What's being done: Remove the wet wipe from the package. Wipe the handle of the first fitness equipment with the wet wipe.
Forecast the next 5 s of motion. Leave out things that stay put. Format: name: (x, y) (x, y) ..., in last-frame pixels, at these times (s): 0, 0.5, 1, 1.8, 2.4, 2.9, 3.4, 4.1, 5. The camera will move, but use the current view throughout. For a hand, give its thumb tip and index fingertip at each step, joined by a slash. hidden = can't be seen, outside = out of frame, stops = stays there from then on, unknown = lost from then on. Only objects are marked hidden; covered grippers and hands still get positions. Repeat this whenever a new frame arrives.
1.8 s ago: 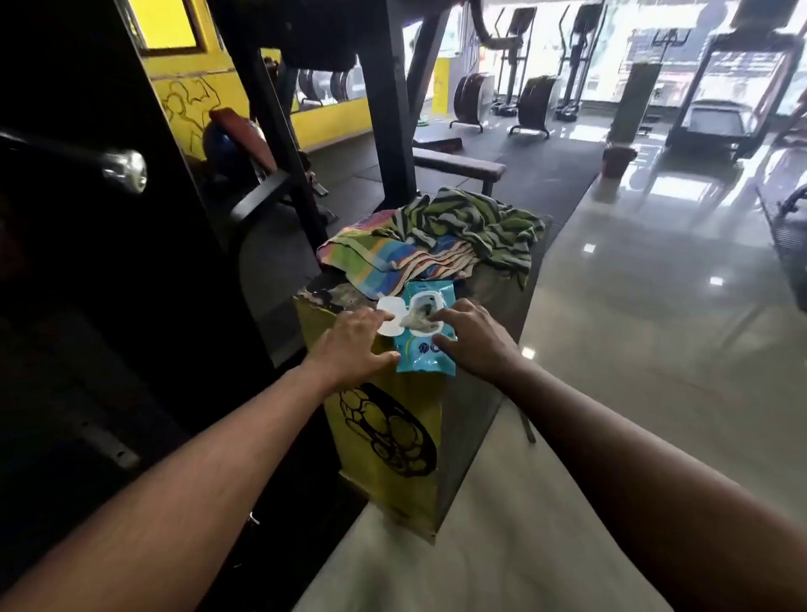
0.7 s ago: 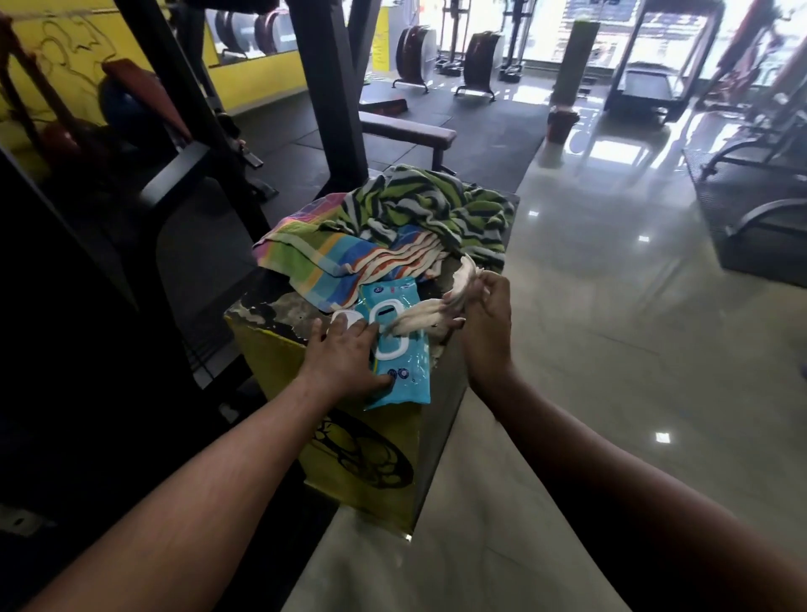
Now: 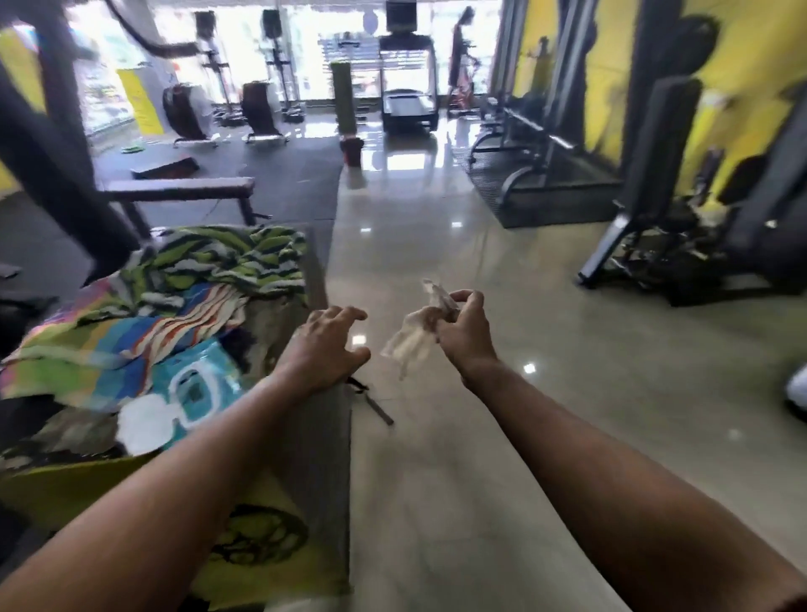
white wet wipe: (417, 331) (727, 335) outside outside outside outside outside outside outside
left hand: (369, 346)/(365, 310) (653, 318)/(656, 298) outside outside outside outside outside outside outside
right hand: (429, 311)/(450, 301) (732, 340)/(748, 321) outside outside outside outside outside outside outside

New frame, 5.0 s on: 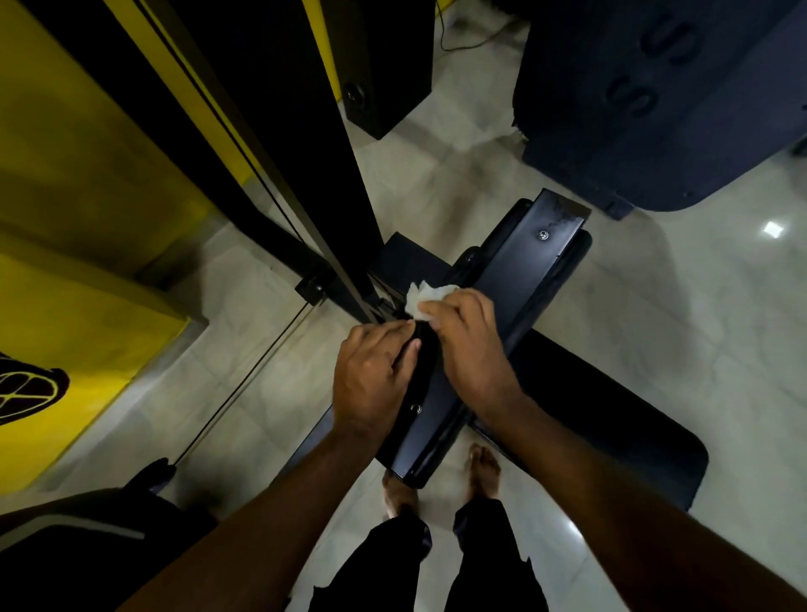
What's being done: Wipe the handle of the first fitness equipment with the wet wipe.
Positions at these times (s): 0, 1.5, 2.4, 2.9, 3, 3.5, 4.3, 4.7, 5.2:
white wet wipe: (426, 299) (459, 302) (456, 258) (453, 255) (450, 256) (476, 240) (488, 272) (448, 263) (487, 242)
left hand: (414, 341)/(408, 323) (418, 334)/(414, 313) (435, 315)/(427, 292) (442, 308)/(434, 284) (444, 305)/(436, 283) (445, 303)/(440, 278) (448, 303)/(441, 277) (444, 303)/(440, 278) (448, 297)/(446, 272)
right hand: (444, 321)/(432, 306) (450, 303)/(443, 290) (473, 274)/(466, 257) (466, 241)/(457, 248) (464, 241)/(457, 249) (488, 256)/(482, 251) (468, 276)/(469, 269) (468, 261)/(450, 253) (501, 259)/(485, 259)

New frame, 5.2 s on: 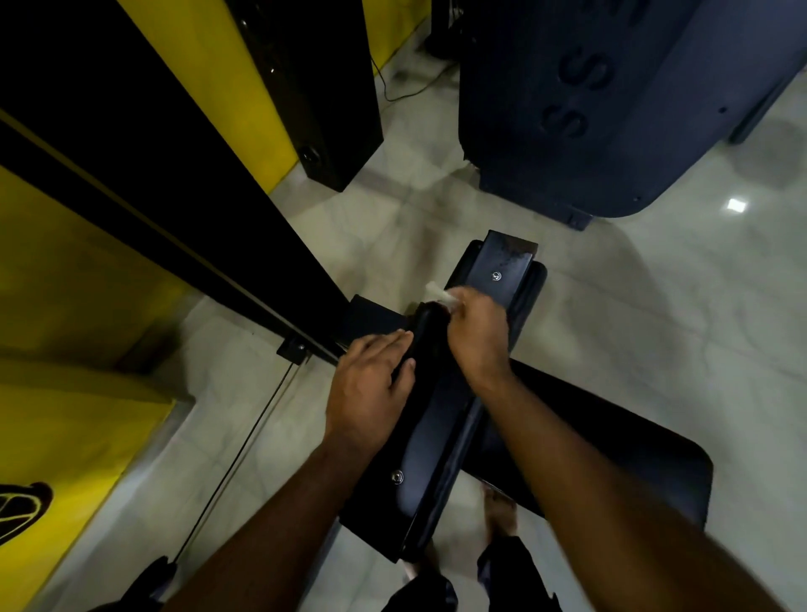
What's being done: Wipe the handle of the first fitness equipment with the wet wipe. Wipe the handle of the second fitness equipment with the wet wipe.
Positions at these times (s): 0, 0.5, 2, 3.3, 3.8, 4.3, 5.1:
white wet wipe: (440, 294) (432, 331) outside outside outside outside outside
left hand: (407, 361)/(402, 335) (390, 389)/(389, 361) outside outside outside outside outside
right hand: (457, 308)/(442, 310) (426, 349)/(419, 343) outside outside outside outside outside

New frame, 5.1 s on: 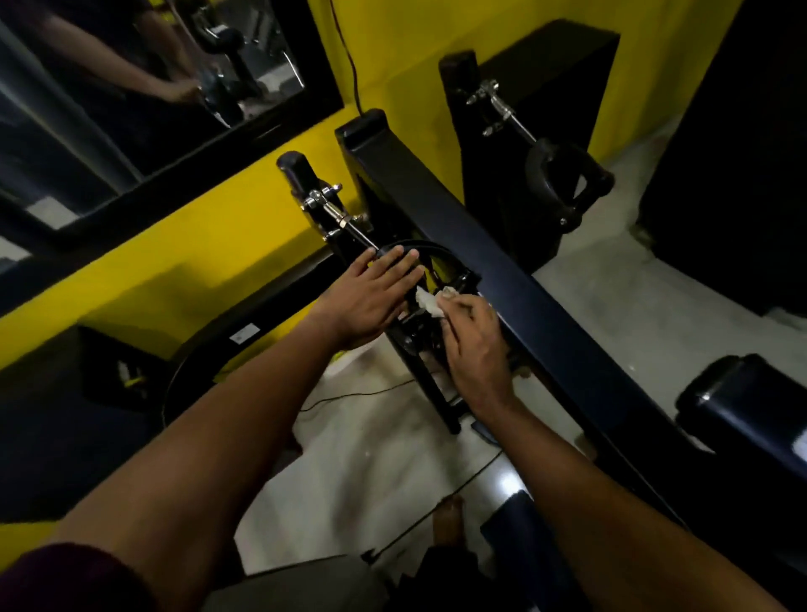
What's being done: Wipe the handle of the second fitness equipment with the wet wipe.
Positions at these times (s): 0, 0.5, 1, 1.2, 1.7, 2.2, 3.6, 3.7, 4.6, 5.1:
white wet wipe: (434, 300) (413, 319) (432, 286) (461, 280) (472, 301) (441, 314) (462, 305) (455, 313) (412, 320) (454, 278)
left hand: (406, 301)/(416, 265) (413, 291)/(423, 252) (412, 289)/(424, 250) stops
right hand: (444, 318)/(441, 297) (431, 330)/(420, 318) (438, 301)/(431, 290) (457, 303)/(457, 294) (457, 311)/(456, 298) (426, 334)/(421, 323) (451, 313)/(450, 301) (446, 317)/(445, 304) (411, 347)/(403, 327) (465, 302)/(461, 292)

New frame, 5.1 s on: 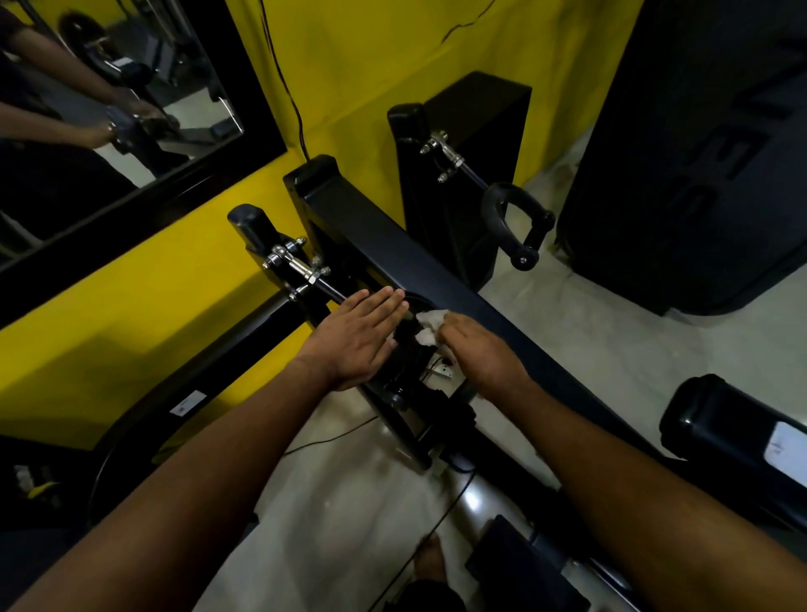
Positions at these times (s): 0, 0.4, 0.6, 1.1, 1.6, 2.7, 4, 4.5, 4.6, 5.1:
white wet wipe: (431, 327) (563, 282) outside outside hidden outside (668, 200) (581, 207) (574, 214) (528, 248)
left hand: (397, 338)/(402, 299) (514, 295)/(516, 265) (728, 298)/(721, 267) outside unknown
right hand: (445, 349)/(439, 340) (574, 293)/(572, 289) outside unknown

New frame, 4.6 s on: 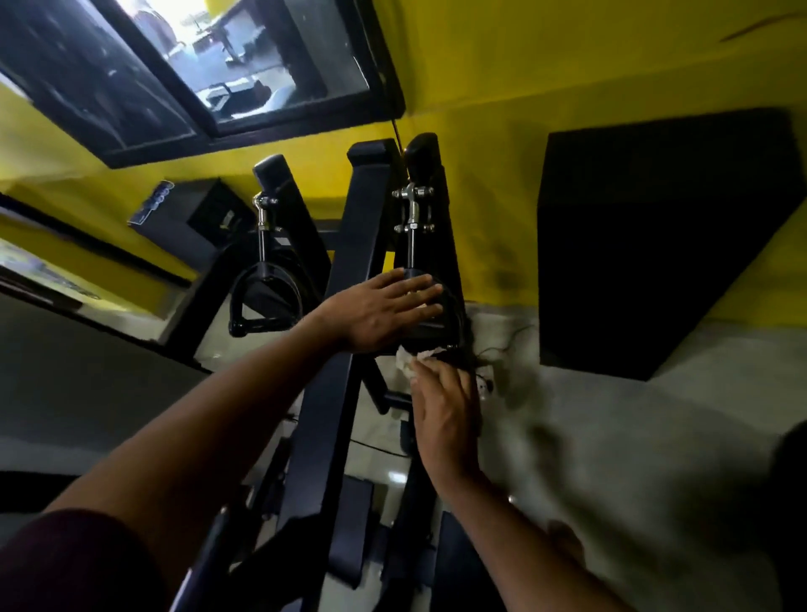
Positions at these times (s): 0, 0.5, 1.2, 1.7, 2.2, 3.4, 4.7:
white wet wipe: (414, 361) (385, 344) (418, 333) (428, 366) (413, 356) (427, 332) (398, 353)
left hand: (407, 326)/(435, 300) (411, 312)/(440, 291) (412, 307)/(442, 286) (414, 300)/(441, 272) stops
right hand: (419, 379)/(415, 365) (397, 371)/(390, 343) (417, 357)/(414, 333) (424, 366)/(428, 358) (434, 356)/(429, 337) (428, 350)/(430, 335) (391, 360)/(393, 353)

